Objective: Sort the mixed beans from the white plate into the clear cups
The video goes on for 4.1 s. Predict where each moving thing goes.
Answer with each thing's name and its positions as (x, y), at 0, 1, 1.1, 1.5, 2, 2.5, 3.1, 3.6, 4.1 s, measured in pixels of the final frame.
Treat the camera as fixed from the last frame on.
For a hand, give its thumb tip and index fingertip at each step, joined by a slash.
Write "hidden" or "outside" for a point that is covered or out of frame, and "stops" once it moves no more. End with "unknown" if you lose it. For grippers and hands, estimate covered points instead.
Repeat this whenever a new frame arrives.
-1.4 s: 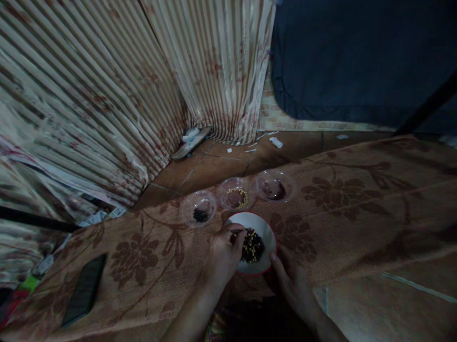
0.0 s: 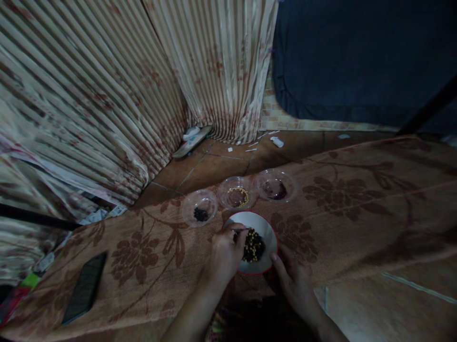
metal tweezers: (241, 230) (214, 208) (228, 219) (241, 234) (242, 233) (243, 233) (243, 234) (242, 233) (236, 231)
left hand: (244, 230)/(249, 232) (224, 207)/(226, 208) (232, 219)/(234, 219) (245, 234)/(250, 233) (246, 233)/(251, 234) (248, 234)/(252, 234) (248, 234)/(253, 234) (247, 232)/(252, 234) (243, 230)/(247, 231)

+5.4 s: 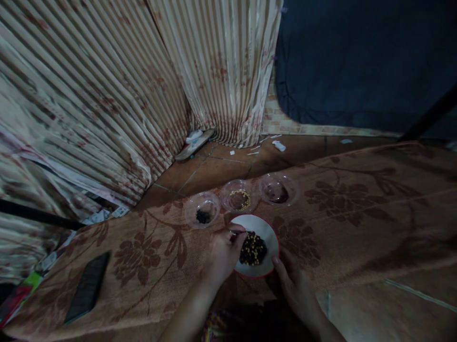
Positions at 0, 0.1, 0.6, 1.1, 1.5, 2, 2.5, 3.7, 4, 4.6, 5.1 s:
metal tweezers: (237, 234) (238, 234) (241, 234) (243, 235) (242, 234) (242, 234) (241, 234) (243, 239) (245, 242) stops
left hand: (244, 232)/(249, 235) (244, 233)/(249, 234) (248, 234)/(253, 234) (248, 235)/(253, 235) (247, 234)/(252, 236) (248, 234)/(252, 236) (247, 233)/(251, 236) (249, 237)/(255, 238) (251, 240)/(257, 243) stops

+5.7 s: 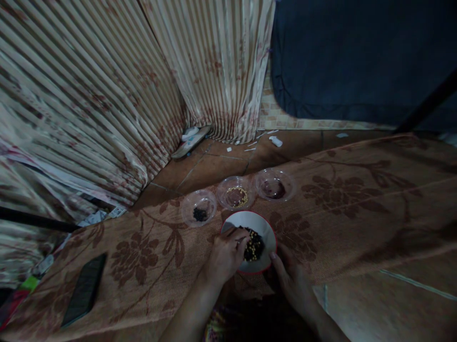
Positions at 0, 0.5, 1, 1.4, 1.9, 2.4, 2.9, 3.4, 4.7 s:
metal tweezers: (241, 239) (234, 233) (238, 203) (258, 180) (220, 235) (217, 243) stops
left hand: (248, 237)/(253, 242) (243, 230)/(248, 233) (248, 203)/(251, 206) (262, 181)/(265, 185) (227, 237)/(229, 234) (220, 245)/(225, 243) stops

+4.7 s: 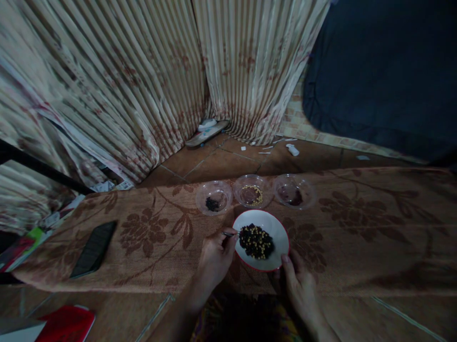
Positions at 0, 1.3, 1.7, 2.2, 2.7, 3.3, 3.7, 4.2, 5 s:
metal tweezers: (231, 235) (201, 214) (190, 205) (231, 227) stops
left hand: (236, 237)/(240, 236) (212, 214)/(213, 213) (200, 206)/(201, 207) (235, 230)/(238, 227) stops

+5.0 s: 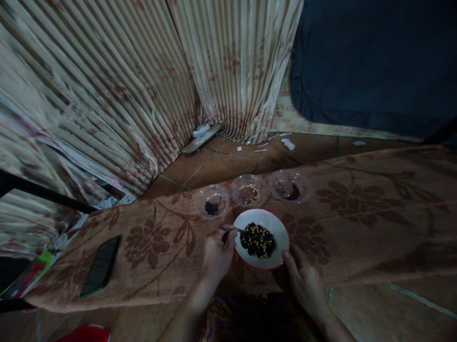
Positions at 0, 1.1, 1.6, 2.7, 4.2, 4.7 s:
left hand: (235, 231)/(237, 231) (234, 231)/(236, 231) (232, 230)/(233, 231) (229, 227)/(230, 224) (244, 230)/(249, 229) (242, 230)/(246, 230)

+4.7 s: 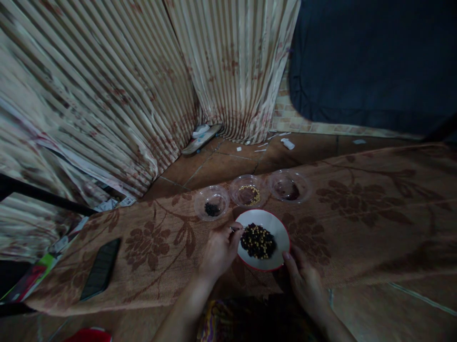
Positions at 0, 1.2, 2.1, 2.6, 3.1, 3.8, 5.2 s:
metal tweezers: (236, 230) (237, 226) (241, 225) (242, 227) (239, 224) (192, 212) (233, 232)
left hand: (242, 231)/(246, 231) (243, 228)/(247, 227) (247, 225)/(250, 227) (247, 225)/(251, 228) (244, 224)/(247, 226) (198, 212)/(199, 210) (238, 233)/(242, 233)

